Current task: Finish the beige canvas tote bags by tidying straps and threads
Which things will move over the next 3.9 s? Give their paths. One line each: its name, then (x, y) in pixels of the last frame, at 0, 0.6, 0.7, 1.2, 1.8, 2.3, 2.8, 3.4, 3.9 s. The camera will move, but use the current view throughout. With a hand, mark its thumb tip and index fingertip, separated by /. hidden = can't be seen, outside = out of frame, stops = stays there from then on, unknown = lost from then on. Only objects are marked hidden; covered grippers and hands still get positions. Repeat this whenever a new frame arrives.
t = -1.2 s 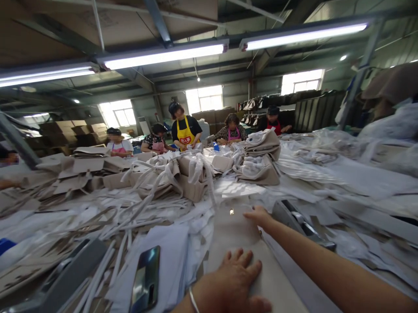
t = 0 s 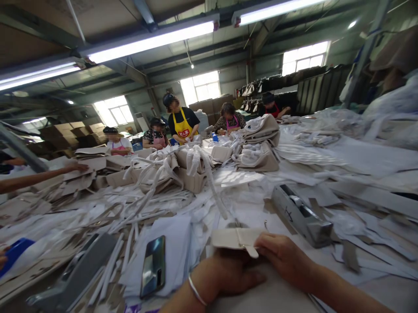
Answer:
beige tote bag with gold clasp: (251, 280) (244, 250) (242, 247) (240, 249) (243, 258) stops
white tissue paper sheet: (167, 252) (167, 252) (167, 252) (167, 252) (167, 252) (167, 251) (170, 245) (232, 231) (245, 225)
left hand: (266, 285)/(267, 251) (259, 279)/(256, 241) (256, 276)/(255, 242) (259, 280)/(257, 244) (211, 232)/(207, 224) (179, 224)/(176, 229) (173, 210)/(174, 218) (257, 235)/(255, 242) (250, 250)/(252, 233)
right hand: (257, 246)/(261, 256) (243, 211)/(240, 215) (244, 211)/(239, 213) (241, 234)/(232, 221) (242, 257)/(235, 238) (242, 254)/(235, 236) (241, 253)/(235, 236) (269, 240)/(254, 223) (276, 238)/(270, 245)

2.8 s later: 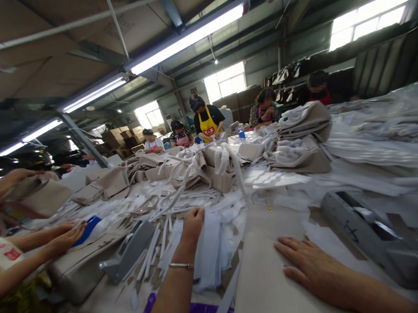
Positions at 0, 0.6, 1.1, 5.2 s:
white tissue paper sheet: (204, 243) (276, 244) (289, 239) (300, 250)
left hand: (204, 208)/(205, 216) (310, 253)/(306, 262) (298, 269)/(299, 247) unknown
right hand: (284, 269)/(274, 246) (326, 262)/(301, 236) (337, 262)/(328, 268) (357, 292)/(347, 275)

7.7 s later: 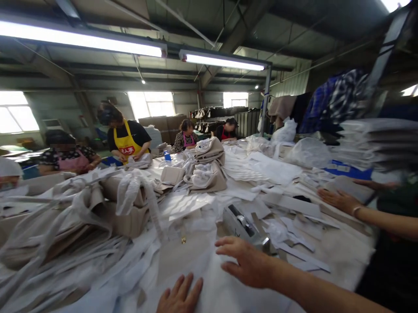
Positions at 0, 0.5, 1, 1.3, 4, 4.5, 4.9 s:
white foam strip: hidden hidden hidden hidden hidden (124, 248) (172, 282)
right hand: (224, 269)/(215, 256) (249, 208)/(244, 210) (237, 195)/(233, 196) (185, 221)/(182, 222) unknown

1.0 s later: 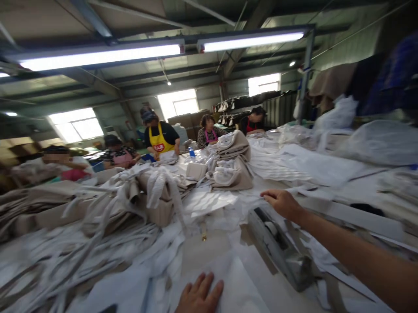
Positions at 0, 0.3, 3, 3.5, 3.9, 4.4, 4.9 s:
beige tote bag with gold clasp: (219, 278) (219, 278) (219, 278) (219, 278) (219, 278) (219, 278) outside
white foam strip: hidden hidden hidden (153, 236) (194, 275) (200, 277) (197, 278)
right hand: (265, 196)/(260, 196) (205, 220)/(202, 220) unknown

